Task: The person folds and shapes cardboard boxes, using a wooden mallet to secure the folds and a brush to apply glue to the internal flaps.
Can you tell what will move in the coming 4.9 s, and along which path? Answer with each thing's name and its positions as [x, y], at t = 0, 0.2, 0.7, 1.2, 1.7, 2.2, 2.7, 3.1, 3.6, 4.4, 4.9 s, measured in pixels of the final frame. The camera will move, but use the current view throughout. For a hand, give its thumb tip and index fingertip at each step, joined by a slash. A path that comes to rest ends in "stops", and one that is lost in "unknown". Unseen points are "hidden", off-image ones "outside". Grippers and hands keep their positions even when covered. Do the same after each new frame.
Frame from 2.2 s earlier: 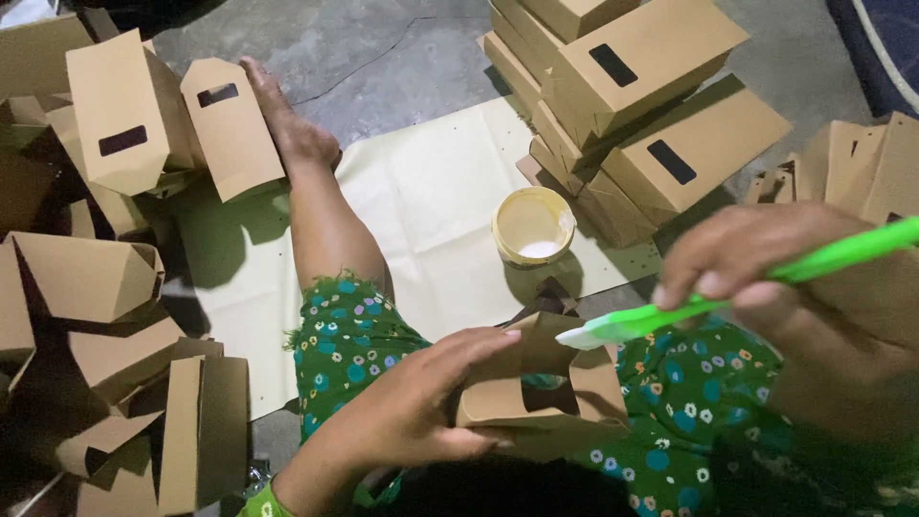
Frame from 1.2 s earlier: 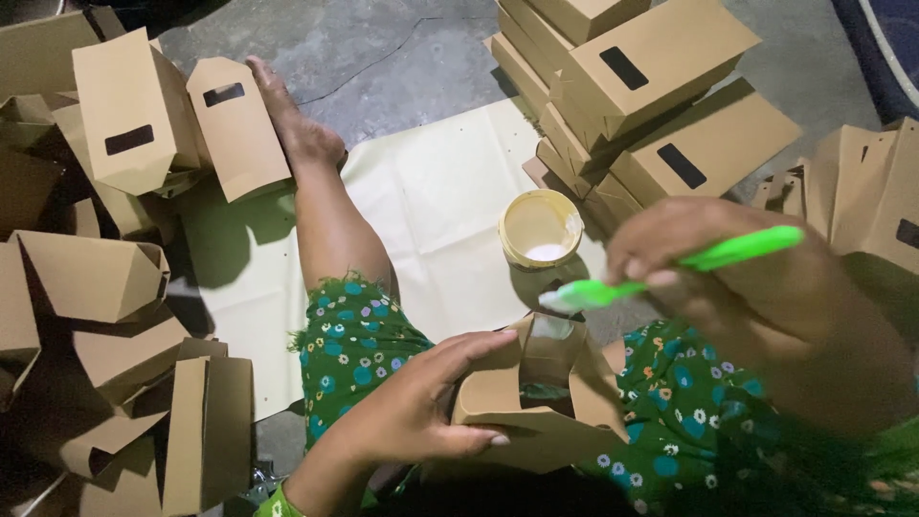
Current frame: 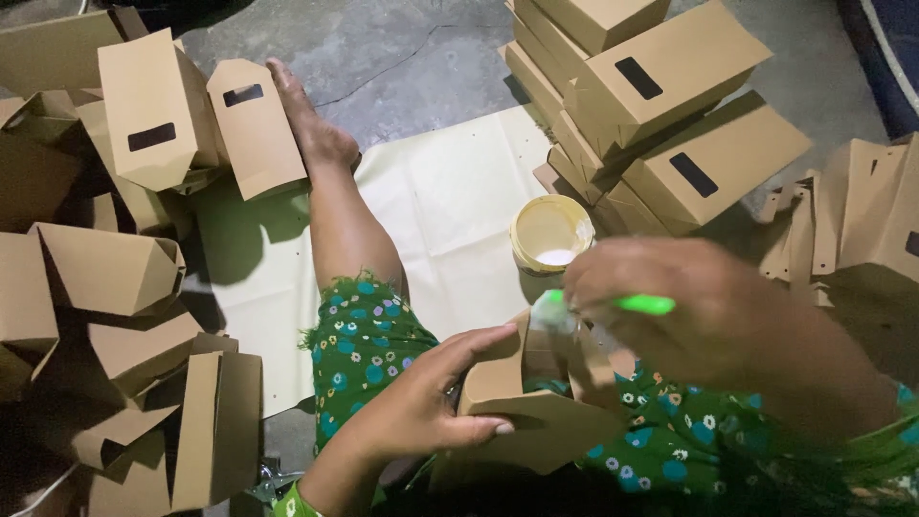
green glue brush: [606, 303] [630, 328] [645, 315] [646, 279] [642, 289] [675, 310] [667, 299] [606, 301] [618, 256] [670, 297] [749, 340]
brown cardboard box with window: [531, 409] [528, 408] [523, 404] [511, 398] [504, 396] [512, 399] [522, 395] [546, 397] [552, 405] [543, 397] [462, 305]
left hand: [507, 429]/[514, 329] [501, 424]/[507, 329] [491, 415]/[492, 325] [480, 417]/[464, 325] [474, 411]/[456, 323] [484, 413]/[468, 324] [493, 413]/[475, 318] [524, 416]/[513, 340] [530, 429]/[528, 347] [521, 415]/[516, 341] [471, 353]/[462, 308]
right hand: [600, 322]/[587, 311] [610, 340]/[598, 332] [639, 330]/[621, 323] [676, 263]/[665, 264] [675, 276]/[664, 274] [679, 318]/[657, 320] [665, 318]/[645, 320] [597, 310]/[581, 316] [636, 246]/[618, 250] [669, 310]/[635, 320] [827, 337]/[806, 317]

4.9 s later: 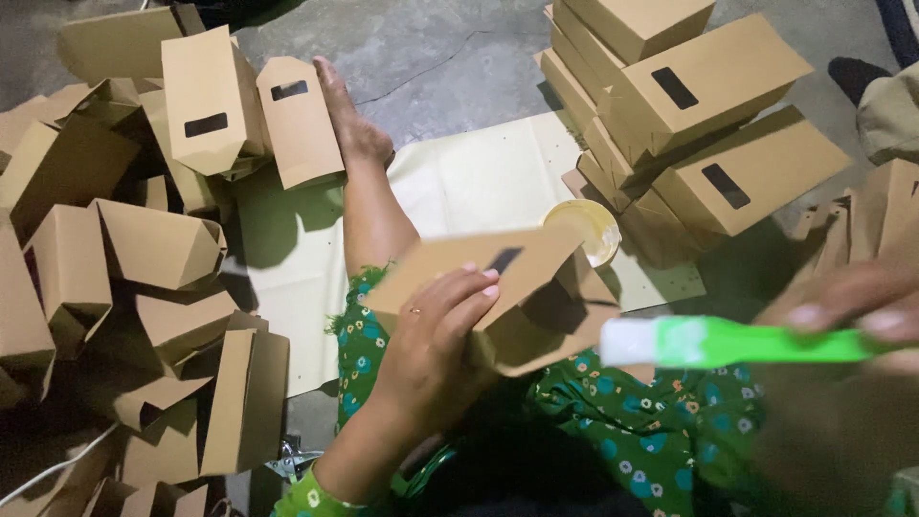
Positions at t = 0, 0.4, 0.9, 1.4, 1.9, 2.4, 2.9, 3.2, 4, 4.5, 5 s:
green glue brush: [775, 345] [672, 365] [618, 368] [606, 372] [616, 357] [627, 340] [590, 359] [634, 348] [618, 358] [612, 355] [625, 283]
brown cardboard box with window: [488, 294] [449, 280] [445, 278] [444, 281] [437, 276] [429, 279] [426, 276] [427, 285] [426, 286] [416, 285] [419, 297]
left hand: [494, 343]/[490, 297] [477, 329]/[490, 312] [488, 335]/[498, 319] [488, 337]/[496, 319] [488, 339]/[482, 310] [482, 325]/[483, 321] [478, 330]/[482, 321] [468, 332]/[473, 318] [479, 330]/[480, 327] [471, 345]/[469, 324] [456, 357]/[460, 346]
right hand: [857, 347]/[836, 324] [666, 363]/[661, 361] [616, 369]/[610, 365] [606, 373]/[602, 367] [620, 365]/[598, 364] [618, 355]/[597, 353] [595, 368]/[572, 365] [645, 358]/[625, 360] [620, 364]/[599, 366] [628, 366]/[606, 370] [636, 279]/[619, 285]

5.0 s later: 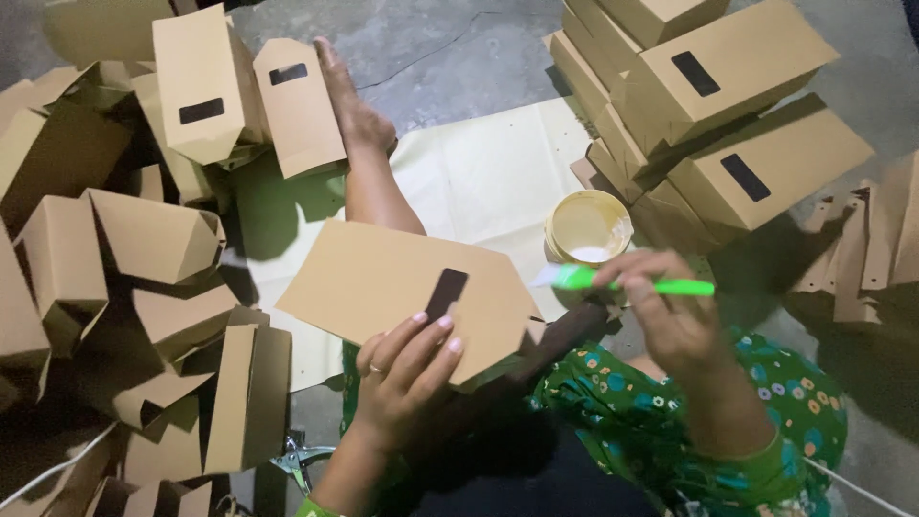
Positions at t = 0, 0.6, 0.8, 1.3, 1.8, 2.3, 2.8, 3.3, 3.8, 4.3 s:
green glue brush: [625, 283] [611, 232] [614, 224] [646, 357] [647, 380] [631, 391] [658, 411] [721, 373] [674, 357] [655, 364]
brown cardboard box with window: [411, 297] [367, 314] [362, 315] [411, 322] [415, 330] [409, 334] [404, 342] [403, 346] [405, 343] [398, 336]
left hand: [449, 359]/[453, 349] [402, 362]/[410, 339] [402, 362]/[402, 338] [438, 395]/[432, 396] [438, 396]/[446, 411] [448, 409]/[453, 424] [446, 434]/[448, 439] [434, 442]/[440, 448] [407, 430]/[408, 433] [407, 429]/[409, 428]
right hand: [636, 279]/[619, 285] [609, 234]/[606, 224] [620, 230]/[618, 218] [654, 368]/[634, 363] [643, 404]/[631, 388] [626, 407]/[606, 394] [651, 422]/[628, 414] [718, 371]/[687, 377] [739, 354]/[721, 355] [713, 370]/[697, 370]

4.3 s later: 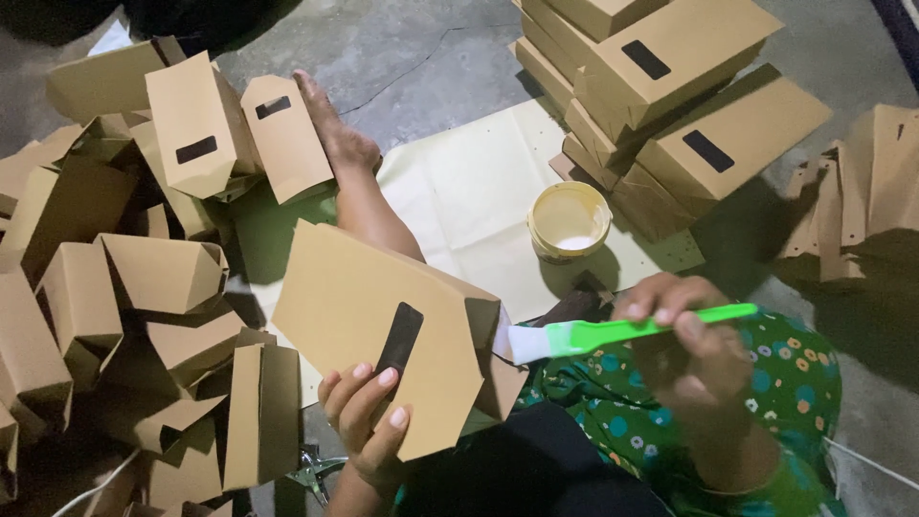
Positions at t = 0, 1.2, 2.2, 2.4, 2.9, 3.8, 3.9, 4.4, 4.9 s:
green glue brush: [629, 329] [591, 313] [669, 239] [673, 232] [697, 212] [609, 200] [612, 199] [705, 225] [711, 245]
brown cardboard box with window: [391, 333] [377, 329] [496, 192] stops
brown cardboard box with window: [287, 139] [287, 139] [287, 139] [287, 139] [297, 126] [417, 395] [419, 391] [442, 389] [358, 314]
left hand: [402, 417]/[403, 415] [437, 393]/[438, 399] [522, 149]/[496, 134] [368, 153]/[369, 138] [312, 161]/[298, 154] [352, 374]/[338, 326] [391, 354]/[379, 302] [482, 316]/[478, 311] [375, 349]/[363, 337]
right hand: [683, 327]/[667, 330] [593, 310]/[582, 322] [698, 219]/[685, 233] [705, 214]/[690, 225] [730, 206]/[720, 205] [609, 209]/[611, 193] [618, 205]/[617, 198] [739, 215]/[728, 220] [761, 238]/[751, 239]

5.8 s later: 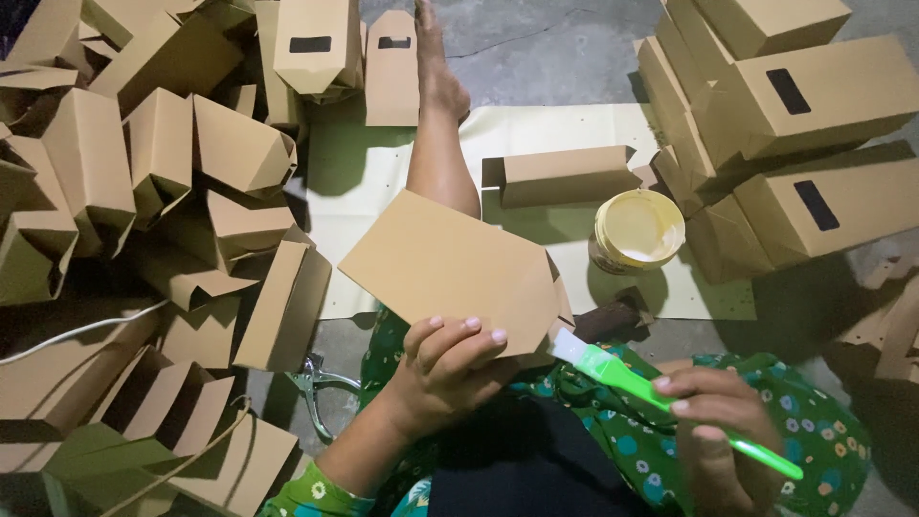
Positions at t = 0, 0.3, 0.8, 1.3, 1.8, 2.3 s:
green glue brush: [672, 405] [688, 421] [711, 385] [723, 378] [700, 356] [737, 364]
brown cardboard box with window: [457, 277] [461, 276] [488, 279] [498, 282] stops
left hand: [516, 359]/[508, 351] [514, 365]/[521, 363] [523, 377]/[522, 376] [522, 378]/[525, 379] [515, 402]/[526, 388] [513, 399]/[516, 386]
right hand: [707, 432]/[677, 415] [721, 446]/[690, 432] [727, 398]/[702, 389] [731, 386]/[706, 379] [691, 360]/[665, 350] [735, 358]/[704, 368]

